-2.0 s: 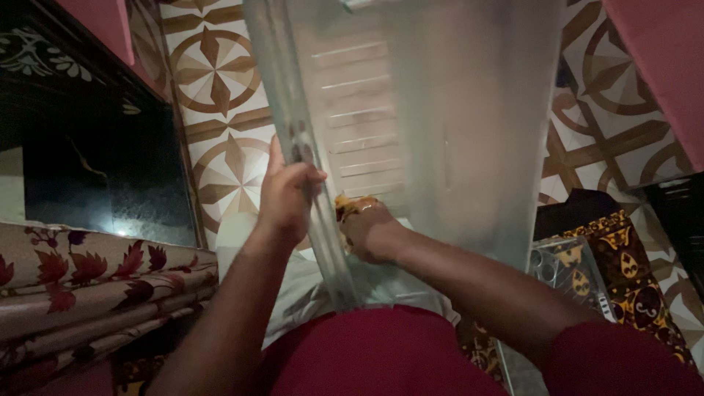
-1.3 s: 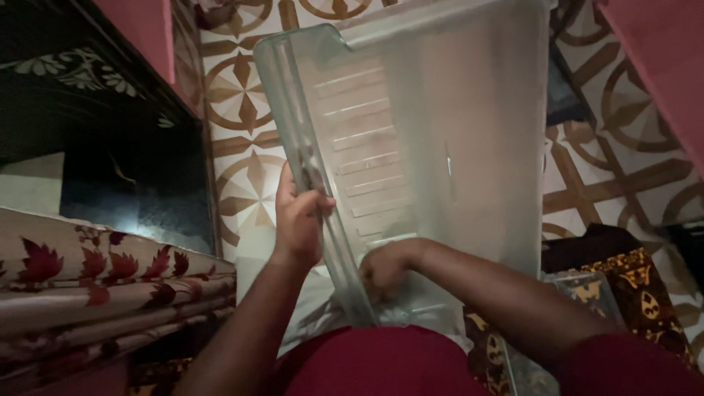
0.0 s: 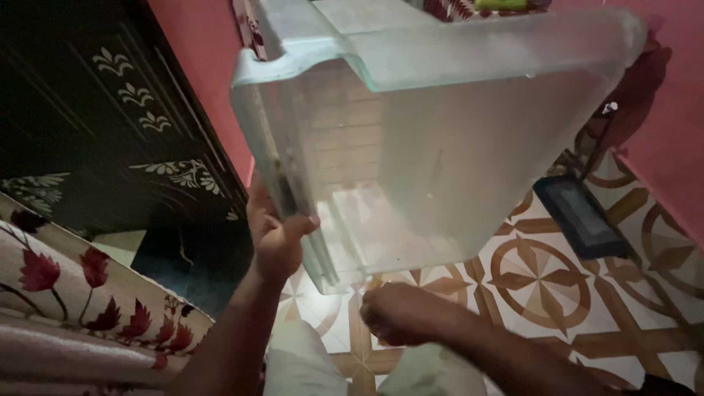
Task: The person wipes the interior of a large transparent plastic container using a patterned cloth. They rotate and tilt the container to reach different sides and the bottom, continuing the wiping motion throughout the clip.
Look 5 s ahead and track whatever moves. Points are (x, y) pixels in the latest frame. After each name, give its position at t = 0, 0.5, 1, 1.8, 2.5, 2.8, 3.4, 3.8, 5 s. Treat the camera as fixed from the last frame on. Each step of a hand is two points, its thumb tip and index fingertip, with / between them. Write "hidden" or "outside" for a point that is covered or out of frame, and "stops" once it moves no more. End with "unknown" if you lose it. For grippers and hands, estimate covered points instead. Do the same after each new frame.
large transparent plastic container: (412, 148) (408, 136) (347, 158) (385, 169) (390, 172) (384, 162) (375, 170) (345, 182) (333, 183)
yellow and red patterned cloth: (358, 199) (350, 203) (425, 246) (340, 218) (323, 254) (350, 212) (340, 250) (406, 333) (367, 319)
left hand: (309, 222)/(294, 158) (318, 212)/(298, 146) (296, 204)/(275, 156) (300, 257)/(284, 203) (309, 265)/(287, 214) (307, 265)/(285, 218) (301, 265)/(283, 216) (286, 259)/(266, 211) (289, 251)/(263, 204)
right hand: (387, 326)/(384, 321) (337, 227)/(334, 204) (437, 252)/(423, 247) (339, 245)/(333, 231) (330, 262)/(325, 258) (349, 241)/(360, 208) (349, 286)/(340, 287) (415, 338)/(413, 341) (390, 360)/(364, 341)

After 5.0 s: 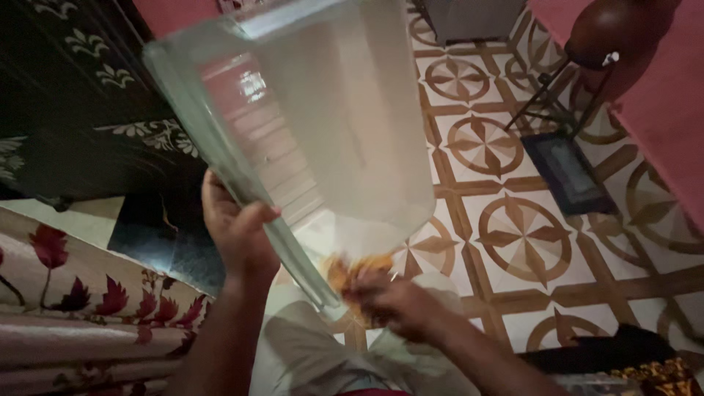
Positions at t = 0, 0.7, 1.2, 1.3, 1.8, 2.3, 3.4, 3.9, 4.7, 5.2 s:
large transparent plastic container: (313, 137) (323, 159) (343, 143) (346, 145) (350, 145) (401, 180) (392, 193) (374, 188) (390, 206) (393, 200)
yellow and red patterned cloth: (354, 277) (395, 265) (347, 242) (357, 263) (346, 263) (327, 96) (360, 113) (336, 224) (345, 211) (338, 195)
left hand: (267, 211)/(238, 160) (267, 221)/(242, 173) (264, 231)/(250, 183) (265, 233)/(251, 185) (264, 239)/(251, 184) (296, 256)/(293, 200) (322, 247)/(304, 177) (308, 239)/(293, 186) (317, 255)/(308, 198) (319, 263)/(305, 213)
right hand: (377, 315)/(351, 299) (418, 246)/(412, 252) (372, 244)/(369, 246) (371, 242)/(372, 244) (363, 235)/(358, 237) (281, 132)/(269, 98) (328, 152)/(332, 101) (342, 239)/(339, 228) (340, 230)/(346, 211) (342, 208)/(355, 176)

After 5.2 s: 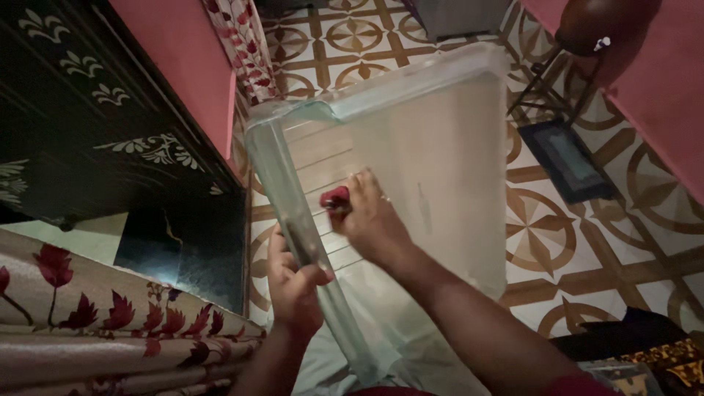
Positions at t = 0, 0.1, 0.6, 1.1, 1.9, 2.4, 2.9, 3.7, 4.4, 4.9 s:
large transparent plastic container: (391, 204) (392, 202) (371, 225) (376, 229) (407, 231) (424, 229) (430, 232) (409, 179) (368, 134) (323, 136)
yellow and red patterned cloth: (337, 201) (328, 209) (333, 237) (334, 254) (353, 240) (392, 273) (374, 274) (347, 234) (327, 212) (425, 332)
left hand: (321, 272)/(304, 223) (318, 280)/(304, 228) (307, 297)/(286, 245) (315, 316)/(294, 266) (324, 312)/(318, 257) (331, 312)/(329, 261) (341, 310)/(332, 253) (308, 281)/(292, 225) (282, 258)/(243, 192) (255, 234)/(228, 174)
right hand: (342, 214)/(353, 181) (337, 227)/(350, 188) (340, 252)/(341, 232) (331, 290)/(316, 271) (344, 265)/(330, 249) (378, 292)/(389, 288) (356, 319)/(345, 307) (329, 268)/(323, 265) (316, 256)/(311, 243) (407, 304)/(404, 316)

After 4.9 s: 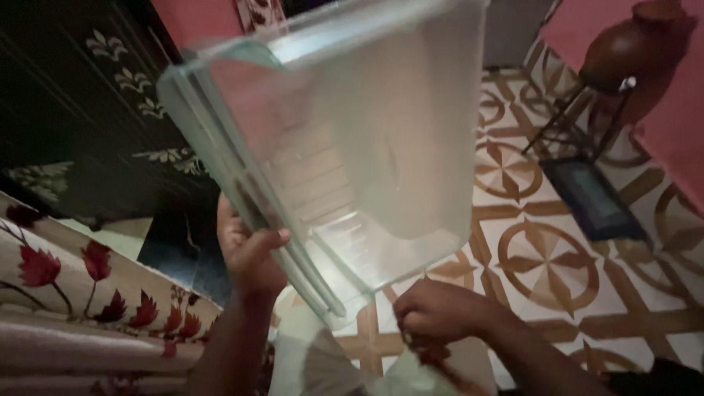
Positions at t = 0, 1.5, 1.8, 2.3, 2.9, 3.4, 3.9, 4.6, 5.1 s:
large transparent plastic container: (347, 154) (346, 164) (364, 157) (370, 158) (410, 183) (409, 180) (365, 177) (392, 191) (372, 171)
yellow and red patterned cloth: (431, 354) (440, 337) (345, 228) (317, 230) (330, 224) (325, 224) (335, 281) (354, 306) (392, 362)
left hand: (276, 239)/(257, 182) (276, 243)/(261, 196) (290, 257)/(281, 221) (288, 270)/(268, 213) (305, 272)/(297, 209) (304, 271)/(293, 212) (276, 266)/(273, 218) (298, 275)/(284, 214) (282, 253)/(273, 221)
right hand: (414, 324)/(411, 336) (408, 302)/(398, 305) (354, 228)/(353, 207) (324, 263)/(324, 257) (326, 256)/(326, 244) (319, 263)/(312, 242) (333, 291)/(332, 286) (333, 272)/(320, 247) (347, 323)/(321, 268)

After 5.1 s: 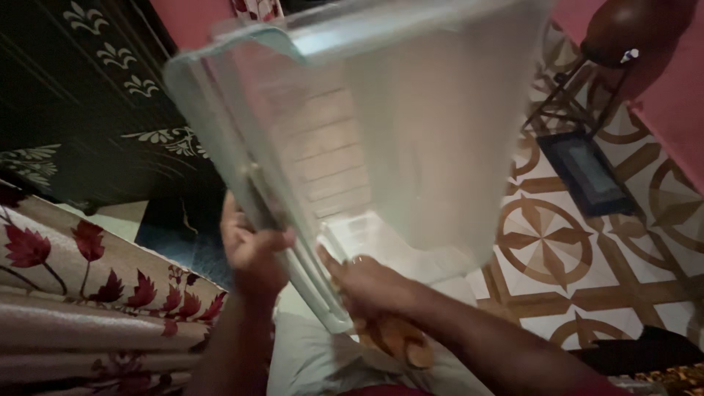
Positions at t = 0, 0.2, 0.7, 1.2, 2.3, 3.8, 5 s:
large transparent plastic container: (374, 143) (324, 144) (338, 212) (319, 266) (335, 274) (347, 268) (358, 269)
yellow and red patterned cloth: (394, 337) (418, 364) (439, 221) (423, 311) (340, 301) (340, 295) (328, 293)
left hand: (282, 231)/(271, 197) (264, 214)/(246, 164) (264, 186)/(267, 163) (270, 204)/(277, 189) (300, 208)/(300, 210) (323, 202)/(326, 201) (333, 205)/(330, 189)
right hand: (348, 299)/(321, 245) (407, 343)/(370, 341) (443, 174)/(436, 173) (403, 269)/(413, 283) (305, 344)/(306, 331) (324, 272)/(320, 268) (316, 300)/(319, 278)

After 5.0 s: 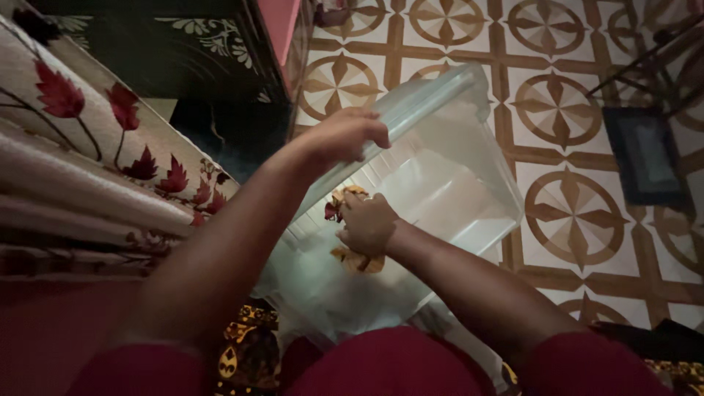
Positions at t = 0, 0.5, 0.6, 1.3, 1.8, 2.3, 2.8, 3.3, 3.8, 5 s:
large transparent plastic container: (394, 215) (402, 217) (400, 216) (401, 219) (400, 219) (403, 217) (409, 213) (414, 217) (414, 227) (397, 236)
yellow and red patterned cloth: (352, 233) (375, 250) (372, 246) (369, 246) (368, 245) (370, 251) (372, 237) (329, 258) (402, 236) (496, 240)
left hand: (385, 140)/(382, 123) (387, 144)/(385, 131) (369, 161)/(403, 141) (407, 146)/(402, 146) (407, 145)/(408, 145) (407, 146)/(404, 129) (418, 142)/(411, 144) (420, 147)/(416, 143) (414, 148)/(415, 153) (313, 175)/(279, 140)
right hand: (339, 237)/(346, 216) (363, 221)/(374, 224) (367, 225)/(376, 219) (363, 226)/(363, 202) (363, 225)/(366, 202) (361, 232)/(368, 222) (347, 225)/(360, 187) (314, 269)/(309, 256) (401, 220)/(401, 214) (496, 240)/(496, 232)

